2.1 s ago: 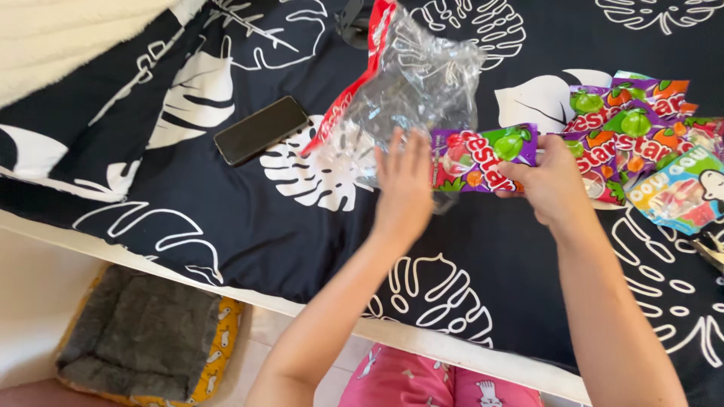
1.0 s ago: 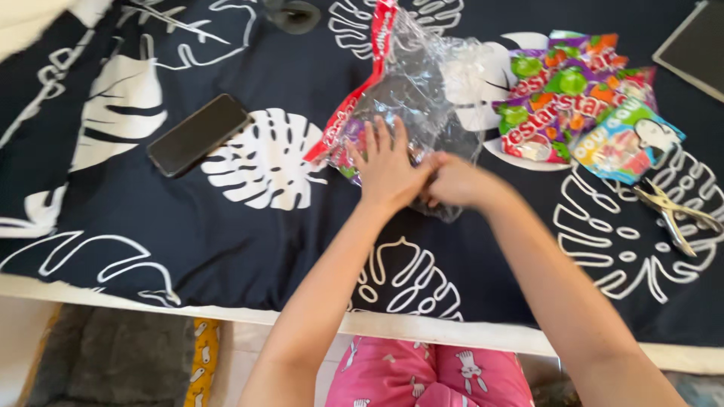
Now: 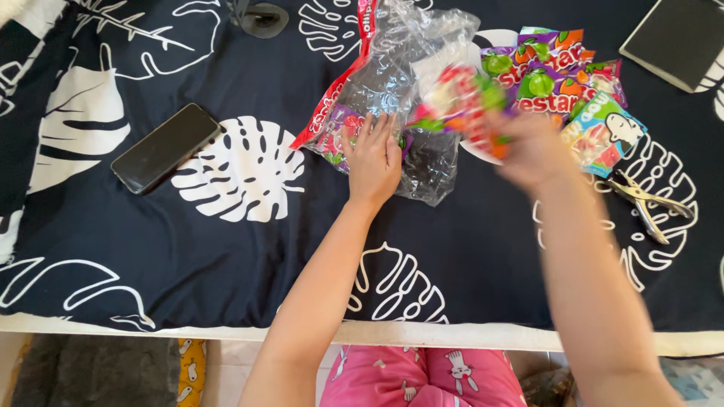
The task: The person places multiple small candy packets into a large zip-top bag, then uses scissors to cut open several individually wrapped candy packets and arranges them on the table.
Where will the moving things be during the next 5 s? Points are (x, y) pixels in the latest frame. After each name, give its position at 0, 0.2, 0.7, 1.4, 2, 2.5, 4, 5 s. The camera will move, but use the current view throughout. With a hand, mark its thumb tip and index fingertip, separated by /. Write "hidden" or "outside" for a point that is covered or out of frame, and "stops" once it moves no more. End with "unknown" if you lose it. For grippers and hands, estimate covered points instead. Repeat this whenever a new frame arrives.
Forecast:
clear lollipop bag with red strip: (394, 99) (391, 88) (384, 91) (393, 90) (400, 101) (397, 101) (380, 108) (382, 101)
purple Zestar candy packet: (462, 111) (434, 142) (422, 139) (420, 148) (363, 150) (359, 145) (342, 143) (342, 143)
purple Zestar candy packet: (547, 99) (547, 99) (547, 99) (547, 99) (547, 99) (547, 99) (535, 110) (526, 108)
left hand: (392, 140)/(394, 115) (383, 136)/(383, 109) (410, 146)/(408, 109) (406, 142)/(409, 110) (421, 158)/(426, 122) (443, 170)/(431, 122) (409, 140)/(411, 106) (407, 138)/(406, 102)
right hand: (494, 113)/(483, 107) (450, 144)/(462, 131) (423, 145)/(439, 129) (413, 171)/(422, 134) (413, 130)/(402, 128) (418, 113)/(409, 107) (543, 100)/(538, 79) (546, 105)/(565, 71)

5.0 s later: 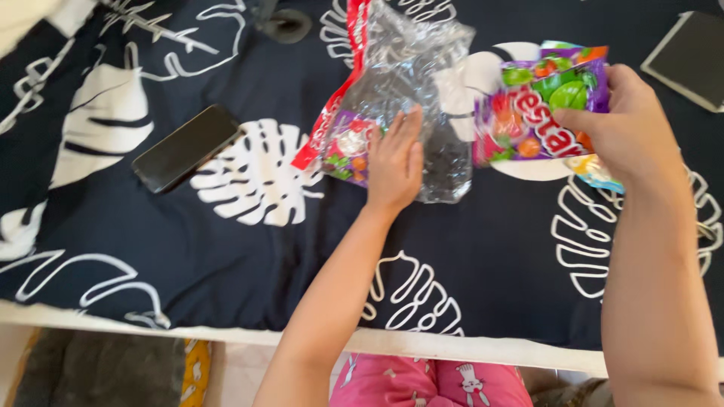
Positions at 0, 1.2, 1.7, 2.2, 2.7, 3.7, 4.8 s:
clear lollipop bag with red strip: (394, 107) (397, 101) (392, 102) stops
purple Zestar candy packet: (541, 120) (361, 149) (350, 150) (350, 150) (350, 150) (350, 150) hidden
purple Zestar candy packet: (518, 75) (518, 75) (526, 89) (514, 94) (498, 143) (433, 130) (358, 144)
left hand: (417, 145)/(417, 110) (434, 151)/(437, 113) (415, 148)/(416, 112) (415, 149)/(418, 112) (411, 147)/(414, 110) (418, 141)/(417, 103) (417, 151)/(417, 110)
right hand: (556, 118)/(575, 86) (406, 166)/(401, 136) (516, 104)/(565, 91) (493, 123)/(523, 69) (492, 129)/(528, 101) (464, 117)/(475, 115) (484, 106)/(477, 96)

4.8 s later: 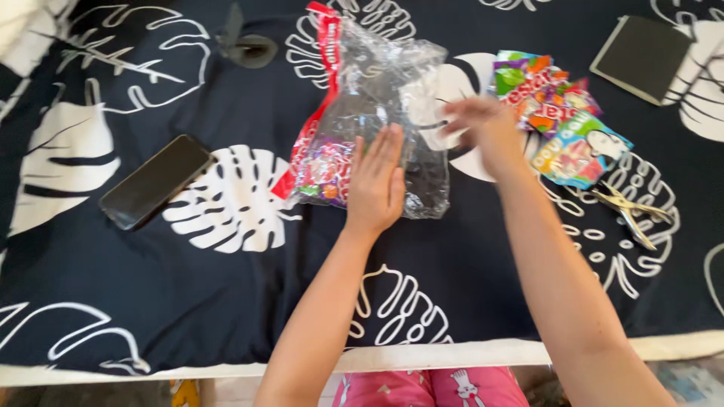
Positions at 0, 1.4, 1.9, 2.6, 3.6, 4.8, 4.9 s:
clear lollipop bag with red strip: (368, 119) (391, 125) (394, 117) (391, 117) (392, 122) (385, 120) (385, 119)
purple Zestar candy packet: (523, 86) (446, 182) (463, 181) (436, 148) (354, 164) (341, 167) (341, 167)
purple Zestar candy packet: (550, 113) (550, 113) (550, 113) (550, 113) (550, 113) (560, 131) (560, 128)
left hand: (398, 169)/(395, 129) (417, 175)/(422, 135) (408, 162)/(407, 125) (418, 170)/(417, 130) (423, 169)/(422, 131) (408, 154)/(440, 121) (409, 152)/(439, 126)
right hand: (460, 120)/(453, 111) (436, 155)/(430, 142) (473, 172)/(456, 152) (442, 169)/(426, 149) (422, 175)/(419, 143) (555, 137)/(546, 135) (555, 132)/(561, 118)

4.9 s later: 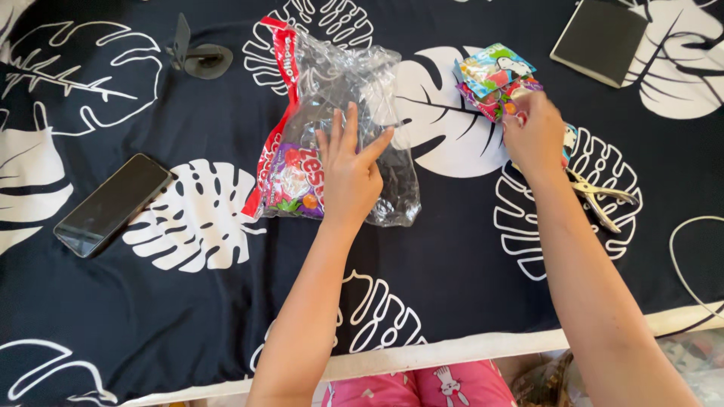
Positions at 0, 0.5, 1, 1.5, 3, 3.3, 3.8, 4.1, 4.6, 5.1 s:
clear lollipop bag with red strip: (337, 128) (330, 127) (332, 126) (330, 129) (323, 135) (324, 133) (323, 131) (322, 132) (318, 123) (317, 122)
purple Zestar candy packet: (515, 119) (443, 130) (440, 151) (437, 111) (310, 129) (310, 129) (310, 129) (310, 129) (310, 129) hidden
purple Zestar candy packet: (507, 96) (507, 96) (507, 96) (507, 96) (499, 90) (478, 107) (499, 97) (515, 54) (383, 122) (316, 110)
left hand: (366, 158)/(392, 130) (362, 155)/(362, 117) (364, 153)/(363, 115) (371, 148)/(364, 108) (363, 140)/(357, 109) (363, 139)/(357, 106) (365, 140)/(357, 106) (366, 137)/(358, 105) (373, 142)/(364, 106) (371, 144)/(365, 105)
right hand: (512, 122)/(517, 108) (470, 151)/(464, 143) (448, 149)/(476, 155) (447, 136)/(460, 109) (487, 113)/(487, 107) (504, 120)/(502, 113) (503, 100)/(512, 103) (526, 89)/(541, 97) (397, 128)/(411, 133) (361, 126)/(364, 105)

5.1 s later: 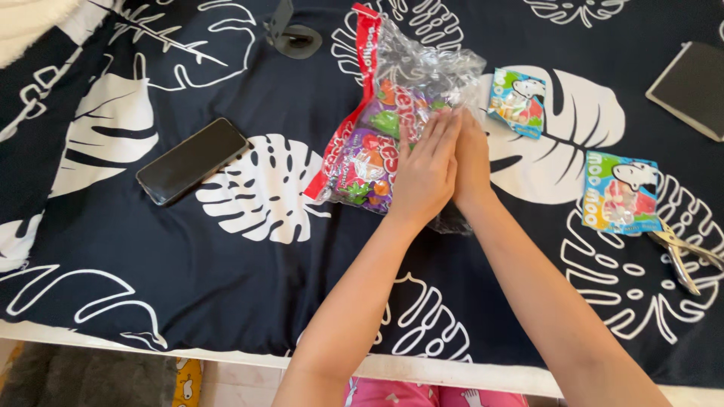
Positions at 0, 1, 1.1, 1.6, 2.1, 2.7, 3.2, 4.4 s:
clear lollipop bag with red strip: (402, 122) (423, 130) (426, 131) (431, 135) (427, 129) (416, 124) (444, 130) (444, 132)
blue Moo Moo candy packet: (517, 102) (515, 103) (515, 104) (540, 100) (444, 129) (407, 123) (414, 124) hidden
blue Moo Moo candy packet: (621, 193) (621, 193) (621, 193) (621, 193) (621, 193) (621, 193) (621, 193) (436, 125)
right hand: (439, 133)/(446, 113) (521, 123)/(541, 122) (518, 121)/(549, 129) (554, 141)/(562, 131) (473, 148)/(479, 138) (426, 157)/(423, 131) (553, 151)/(554, 136) (449, 135)/(453, 130)

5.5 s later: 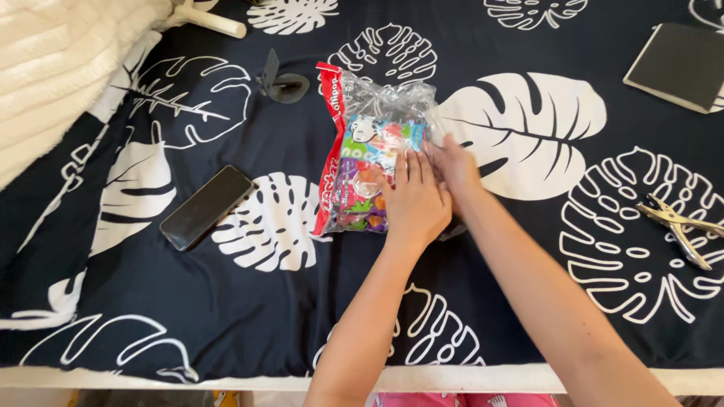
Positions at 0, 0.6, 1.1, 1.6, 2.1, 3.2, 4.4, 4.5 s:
clear lollipop bag with red strip: (379, 153) (332, 128) (340, 134) stops
blue Moo Moo candy packet: (382, 140) (335, 113) (342, 116) stops
clear bag of blue Moo Moo packets: hidden hidden hidden outside outside (631, 166) (498, 169) (494, 165)
left hand: (444, 185)/(419, 150) (350, 146)/(343, 120) (553, 170)/(528, 115) outside outside (527, 170)/(517, 153) (442, 191)/(428, 149) (434, 183)/(424, 148)
right hand: (444, 137)/(415, 142) (559, 166)/(544, 163) (578, 160)/(573, 146) outside outside outside (554, 179)/(538, 150) (546, 175)/(532, 146)

